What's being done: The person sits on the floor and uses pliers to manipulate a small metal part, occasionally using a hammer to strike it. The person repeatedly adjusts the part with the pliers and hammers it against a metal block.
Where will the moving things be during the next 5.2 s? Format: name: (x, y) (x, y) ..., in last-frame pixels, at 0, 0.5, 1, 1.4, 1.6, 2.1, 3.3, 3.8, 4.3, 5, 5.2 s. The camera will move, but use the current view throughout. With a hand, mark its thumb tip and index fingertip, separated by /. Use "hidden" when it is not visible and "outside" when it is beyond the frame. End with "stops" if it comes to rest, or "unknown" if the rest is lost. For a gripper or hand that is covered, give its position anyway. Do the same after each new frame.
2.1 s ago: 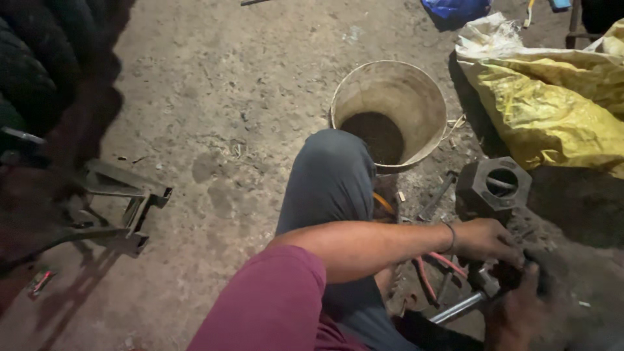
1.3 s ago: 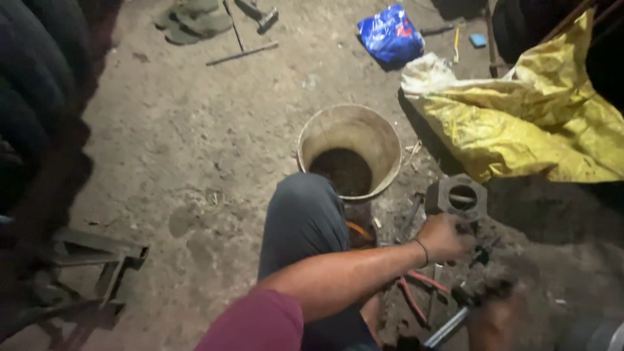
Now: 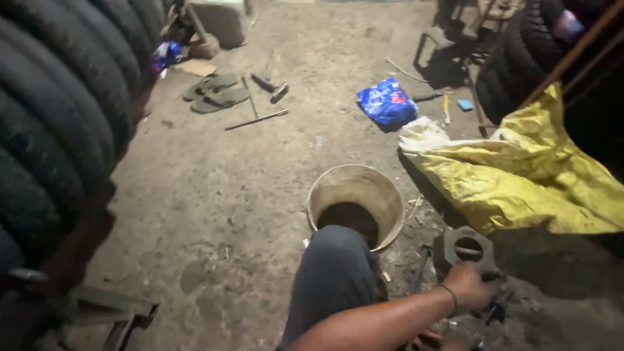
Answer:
red-handled pliers: (427, 337) (427, 345) (488, 329) outside outside outside (508, 326) stops
small dark metal rotor with shaft: (493, 281) (479, 259) (489, 265) (499, 288) (498, 296) (495, 302) (493, 306) (494, 314) (483, 296) (479, 310) (469, 279)
left hand: (506, 285)/(502, 276) (489, 282)/(490, 262) (492, 281)/(500, 257) (499, 305)/(517, 287) (499, 314)/(509, 292) (499, 325)/(502, 294) (489, 317)/(497, 302) (493, 336)/(499, 306) (495, 314)/(492, 292) (483, 323)/(487, 309) (487, 295)/(481, 286)
right hand: (412, 327)/(427, 320) (415, 346)/(424, 348) (470, 339)/(471, 337) outside outside outside outside/(533, 336) (526, 342)/(528, 338) (520, 346)/(526, 341) (500, 331)/(496, 327) (496, 343)/(498, 342)

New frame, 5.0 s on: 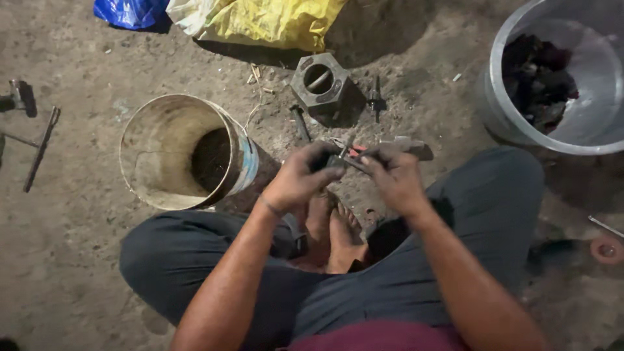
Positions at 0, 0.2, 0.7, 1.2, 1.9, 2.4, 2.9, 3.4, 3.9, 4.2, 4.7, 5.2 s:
small dark metal rotor with shaft: (334, 160) (307, 145) (334, 161) (331, 156) (303, 138) (334, 165) (326, 152) (322, 146) (283, 125) (276, 144) (328, 168) (362, 174)
left hand: (340, 172)/(339, 154) (327, 146)/(322, 139) (336, 162)/(340, 153) (340, 167)/(331, 144) (305, 135)/(308, 127) (338, 173)/(337, 158) (339, 163)/(328, 140) (338, 156)/(325, 134) (297, 121)/(291, 111) (285, 130)/(286, 131) (330, 168)/(337, 164) (356, 187)/(365, 179)
right hand: (360, 160)/(358, 158) (361, 176)/(363, 171) (357, 169)/(355, 158) (364, 170)/(368, 168) (353, 184)/(355, 176) (372, 157)/(371, 155) (360, 178)/(362, 175) (361, 178)/(363, 172) (369, 176)/(376, 175) (373, 161)/(377, 156) (348, 182)/(343, 184) (362, 174)/(360, 161)

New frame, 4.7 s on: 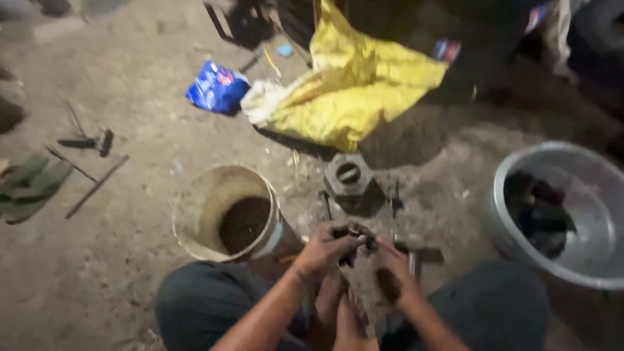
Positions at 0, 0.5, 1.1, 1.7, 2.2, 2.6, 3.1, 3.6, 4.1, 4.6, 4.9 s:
red-handled pliers: (388, 249) (388, 249) (388, 249) (388, 249) (388, 249) hidden hidden hidden (397, 218) (406, 252) (409, 247)
small dark metal rotor with shaft: (357, 240) (384, 253) (363, 244) (374, 261) (343, 214) (347, 214) (354, 214) (370, 222) (374, 227) (371, 222) (365, 222)
left hand: (360, 240)/(365, 238) (380, 263)/(389, 257) (360, 257)/(373, 244) (373, 275)/(387, 250) (357, 222)/(348, 215) (361, 226)/(358, 213) (362, 222)/(362, 201) (370, 234)/(373, 205) (376, 241)/(378, 222) (374, 236)/(375, 215) (371, 234)/(368, 212)
right hand: (373, 257)/(367, 258) (383, 255)/(382, 242) (357, 275)/(355, 267) (387, 240)/(378, 235) (451, 227)/(439, 236) (302, 202)/(303, 175) (376, 241)/(387, 234) (376, 237)/(383, 232) (389, 214)/(392, 216) (397, 268)/(397, 257) (405, 266)/(411, 254)

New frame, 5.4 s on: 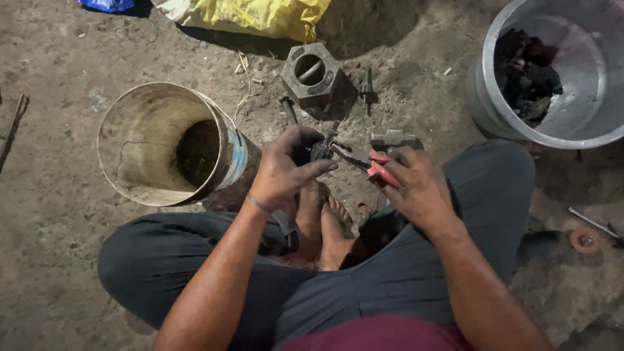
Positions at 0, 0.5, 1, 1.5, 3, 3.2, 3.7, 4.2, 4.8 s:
red-handled pliers: (374, 167) (377, 169) (375, 170) (372, 170) (373, 167) (373, 168) (372, 166) (368, 168) (362, 171)
right hand: (383, 189)/(384, 167) (380, 189)/(377, 165) (382, 191)/(379, 168) (381, 191)/(380, 166) (380, 189)/(378, 162) (378, 190)/(373, 162) (374, 188)/(379, 171) (371, 193)/(375, 172) (364, 193)/(369, 181)

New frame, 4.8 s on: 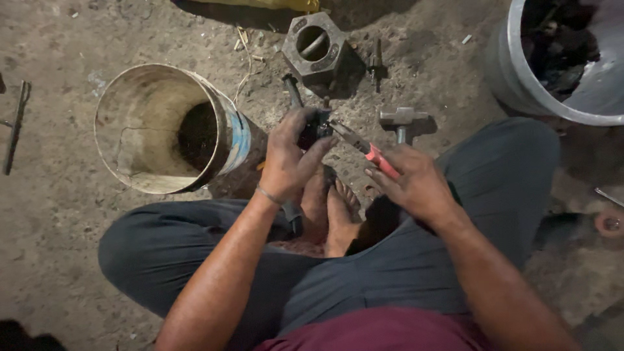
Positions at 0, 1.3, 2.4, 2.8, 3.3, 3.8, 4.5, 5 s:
red-handled pliers: (371, 153) (368, 155) (367, 153) (365, 153) (358, 156) (385, 129) (364, 131) (364, 131)
small dark metal rotor with shaft: (322, 129) (320, 135) (315, 122) (315, 122) (297, 113) (260, 105) (321, 132) (325, 137)
left hand: (335, 142)/(320, 116) (308, 124)/(323, 120) (314, 126)/(314, 112) (320, 129)/(314, 108) (302, 108)/(302, 101) (238, 95)/(263, 90) (325, 133)/(321, 108) (330, 139)/(332, 120)
right hand: (372, 176)/(379, 162) (365, 179)/(376, 170) (363, 177)/(375, 169) (360, 176)/(369, 164) (351, 182)/(353, 167) (378, 160)/(383, 150) (342, 148)/(341, 142) (344, 159)/(337, 157)

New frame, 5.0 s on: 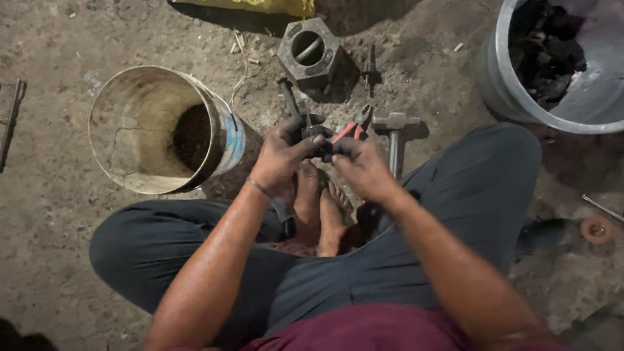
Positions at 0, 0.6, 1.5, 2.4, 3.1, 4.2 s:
small dark metal rotor with shaft: (314, 137) (313, 140) (296, 111) (344, 138) (313, 116) (327, 122)
left hand: (319, 139)/(321, 120) (323, 136)/(322, 124) (305, 120)/(306, 95) (344, 150)/(343, 132) (328, 124)/(326, 113) (337, 133)/(337, 122)
right hand: (333, 159)/(327, 157) (347, 158)/(339, 153) (366, 155)/(363, 145) (373, 135)/(373, 122) (373, 148)/(372, 127) (371, 131)/(369, 120)

